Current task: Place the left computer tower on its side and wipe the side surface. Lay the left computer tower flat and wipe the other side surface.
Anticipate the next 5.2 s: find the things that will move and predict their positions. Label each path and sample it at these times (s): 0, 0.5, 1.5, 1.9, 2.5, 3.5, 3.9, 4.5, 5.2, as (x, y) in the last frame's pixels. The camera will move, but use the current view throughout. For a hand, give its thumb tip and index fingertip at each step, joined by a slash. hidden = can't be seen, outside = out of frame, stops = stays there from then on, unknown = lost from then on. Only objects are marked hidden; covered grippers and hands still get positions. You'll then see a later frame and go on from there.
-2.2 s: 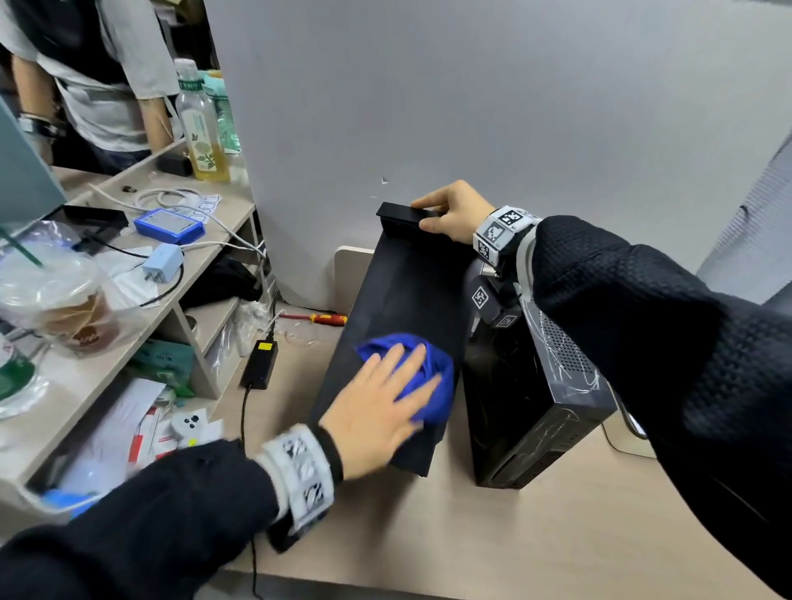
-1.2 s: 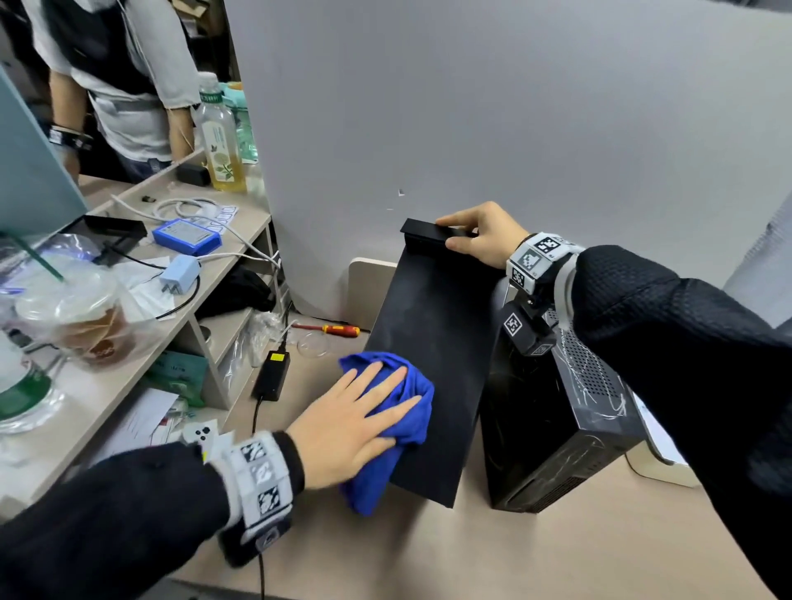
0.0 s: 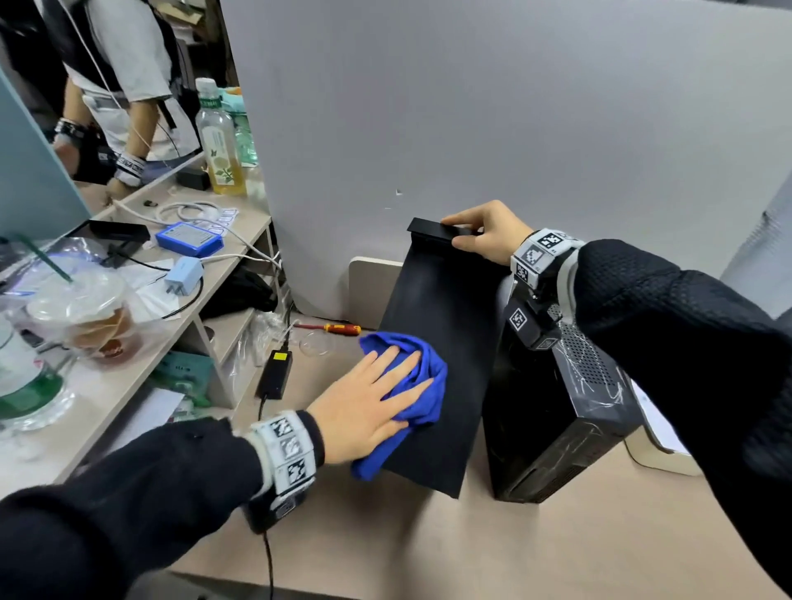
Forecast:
large black computer tower: (437, 359) (412, 357) (433, 378) (417, 377) (394, 362) (338, 365) (418, 371) (419, 380) (427, 380)
blue cleaning cloth: (406, 386) (444, 435) (307, 360) (296, 361) (291, 225) (280, 277) (406, 296) (437, 322) (536, 344)
left hand: (398, 423)/(414, 386) (439, 491)/(458, 445) (299, 331)/(316, 333) (289, 335)/(305, 349) (303, 242)/(307, 219) (299, 276)/(305, 269) (448, 307)/(437, 300) (474, 332)/(467, 345) (520, 358)/(515, 328)
right hand: (455, 242)/(442, 224) (431, 237)/(416, 220) (424, 271)/(439, 259) (383, 267)/(418, 267) (416, 281)/(440, 268) (395, 306)/(409, 284) (527, 347)/(533, 321) (537, 412)/(555, 395) (538, 355)/(527, 340)

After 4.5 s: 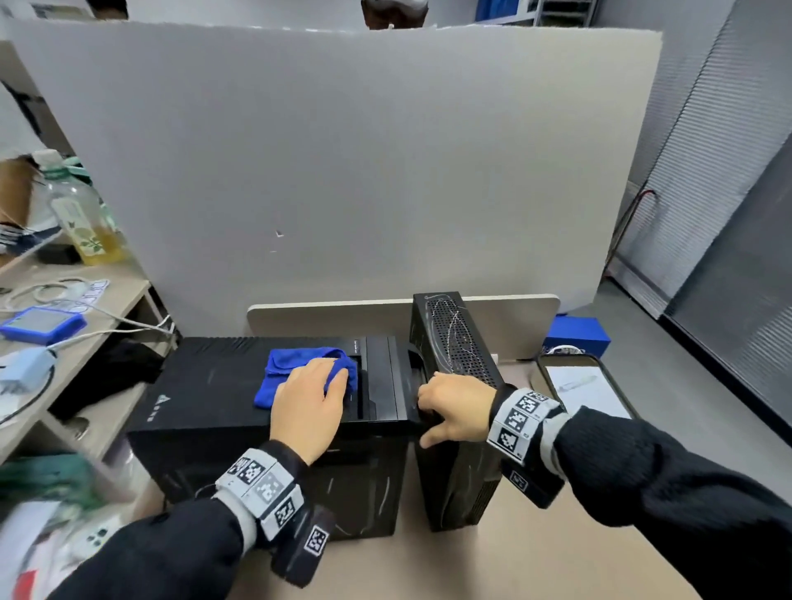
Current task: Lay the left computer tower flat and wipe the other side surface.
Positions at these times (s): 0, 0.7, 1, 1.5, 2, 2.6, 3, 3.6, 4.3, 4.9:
large black computer tower: (285, 439) (296, 436) (286, 432) (292, 436) (300, 432) (303, 425) (303, 419) (300, 414) (294, 405) (285, 399)
blue cleaning cloth: (297, 372) (412, 371) (420, 389) (447, 430) (441, 410) (416, 385) (404, 376) (445, 395) (378, 350) (363, 330)
left hand: (338, 374)/(336, 389) (392, 391)/(390, 359) (388, 393)/(389, 363) (386, 438)/(388, 367) (356, 397)/(382, 342) (354, 367)/(376, 328) (354, 355)/(374, 322) (359, 347)/(371, 322) (328, 341)/(319, 321) (264, 320)/(269, 307)
right hand: (417, 444)/(438, 420) (413, 383)/(404, 368) (426, 383)/(412, 369) (449, 421)/(443, 410) (447, 398)/(443, 384) (428, 376)/(429, 370) (417, 362)/(423, 356) (456, 367)/(470, 370) (381, 344)/(381, 327) (368, 344)/(369, 317)

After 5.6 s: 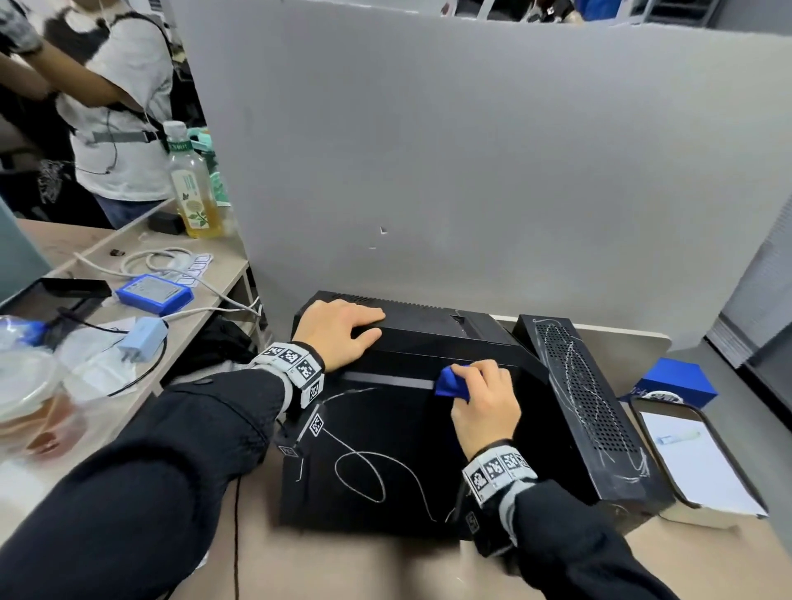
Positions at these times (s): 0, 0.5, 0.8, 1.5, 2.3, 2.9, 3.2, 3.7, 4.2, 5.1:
large black computer tower: (402, 411) (397, 410) (400, 408) (398, 407) (397, 406) (387, 404) (387, 400) (386, 396) (392, 403) (399, 408)
blue cleaning cloth: (450, 384) (427, 390) (384, 365) (336, 398) (282, 435) (265, 478) (287, 474) (315, 467) (356, 468) (405, 495)
left hand: (377, 327)/(383, 313) (340, 323)/(352, 307) (337, 321)/(351, 306) (322, 322)/(336, 308) (314, 328)/(324, 311) (314, 329)/(325, 309) (315, 325)/(325, 306) (315, 325)/(325, 308) (337, 336)/(329, 307) (397, 346)/(365, 299)
right hand: (471, 401)/(458, 371) (447, 401)/(430, 373) (401, 376)/(387, 355) (297, 452)/(302, 460) (290, 426)/(290, 417) (270, 464)/(276, 467) (285, 459)/(287, 456) (322, 455)/(316, 448) (370, 448)/(365, 442) (416, 481)/(414, 479)

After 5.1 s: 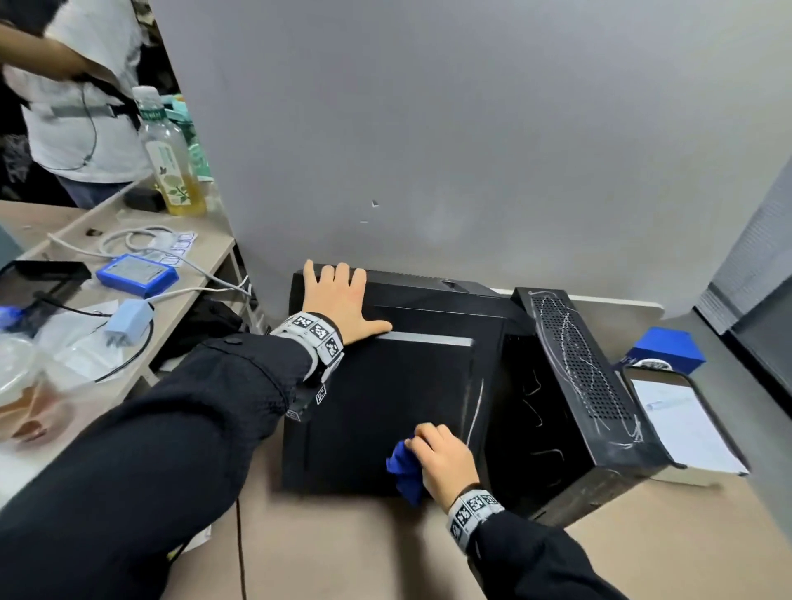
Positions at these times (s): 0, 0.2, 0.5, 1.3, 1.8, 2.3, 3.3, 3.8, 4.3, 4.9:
blue cleaning cloth: (405, 468) (423, 395) (424, 436) (454, 449) (449, 468) (451, 452) (420, 453) (404, 446) (423, 417) (451, 370)
left hand: (393, 322)/(359, 274) (394, 327)/(371, 278) (408, 327)/(386, 280) (411, 329)/(387, 283) (412, 327)/(388, 283) (414, 336)/(392, 288) (417, 330)/(392, 285) stops
right hand: (415, 454)/(413, 452) (449, 384)/(435, 371) (448, 435)/(437, 421) (476, 447)/(464, 425) (465, 485)/(459, 462) (472, 467)/(465, 443) (441, 465)/(433, 440) (429, 456)/(421, 434) (454, 418)/(446, 401) (474, 371)/(470, 348)

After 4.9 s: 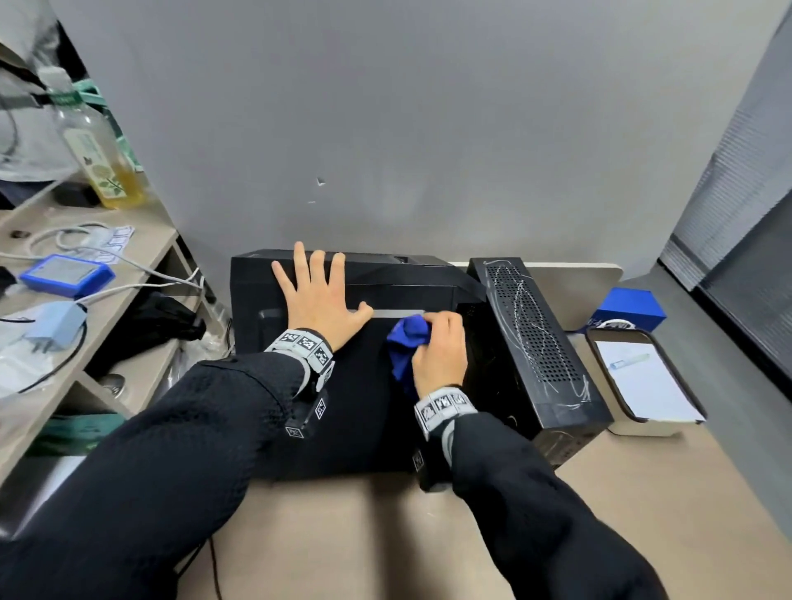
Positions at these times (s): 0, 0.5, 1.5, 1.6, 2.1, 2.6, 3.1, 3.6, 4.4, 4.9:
large black computer tower: (350, 361) (351, 362) (339, 371) (339, 370) (334, 377) (332, 378) (321, 387) (320, 397) (333, 385) (340, 382)
blue cleaning cloth: (405, 346) (396, 324) (299, 392) (320, 398) (290, 331) (273, 313) (260, 361) (228, 294) (273, 327) (249, 327)
left hand: (364, 308)/(338, 263) (266, 264)/(287, 251) (234, 289)/(273, 275) (232, 288)/(273, 274) (228, 294)/(265, 281) (251, 313)/(277, 286) (241, 339)/(245, 326) (212, 275)/(215, 266) (233, 320)/(233, 319) (220, 320)/(206, 315)
right hand: (428, 346)/(422, 323) (416, 330)/(410, 305) (299, 381)/(301, 382) (323, 384)/(321, 377) (329, 319)/(310, 306) (294, 323)/(280, 300) (401, 287)/(404, 277) (407, 316)/(407, 319) (411, 309)/(403, 305) (394, 314)/(440, 295)

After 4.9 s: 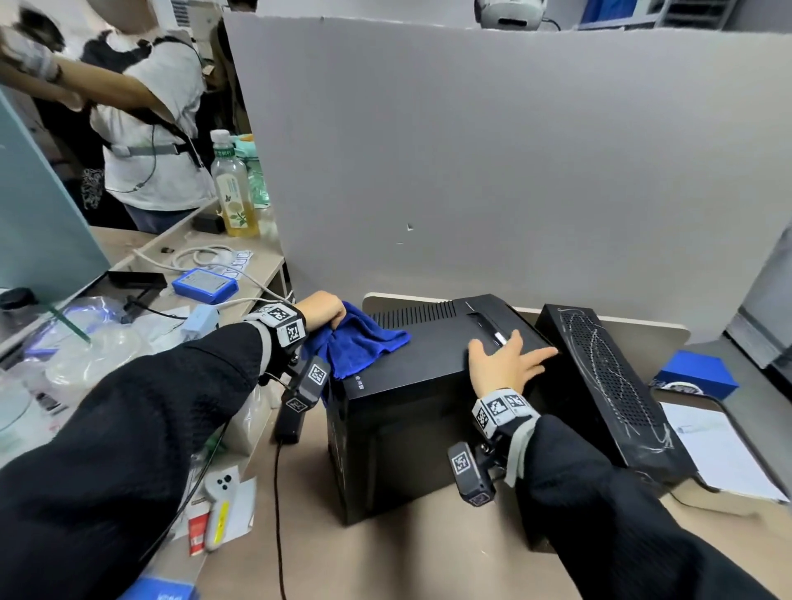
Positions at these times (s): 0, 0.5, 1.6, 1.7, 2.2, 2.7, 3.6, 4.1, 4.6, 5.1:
large black computer tower: (427, 398) (410, 382) (405, 369) (405, 371) (389, 390) (392, 386) stops
blue cleaning cloth: (359, 340) (330, 356) (334, 483) (333, 478) (345, 466) (369, 437) (361, 447) (334, 448) (340, 434) (355, 446)
left hand: (337, 331)/(330, 326) (308, 352)/(308, 347) (319, 472)/(323, 462) (321, 466)/(325, 462) (343, 463)/(338, 450) (359, 461)/(352, 449) (361, 452)/(352, 445) (327, 462)/(322, 440) (359, 439)/(331, 408) (379, 451)/(345, 417)
right hand: (476, 345)/(517, 333) (461, 328)/(499, 323) (342, 368)/(328, 326) (341, 371)/(327, 329) (365, 380)/(339, 342) (340, 373)/(339, 344) (337, 391)/(337, 332) (338, 391)/(337, 334) (338, 386)/(337, 330) (344, 384)/(338, 329)

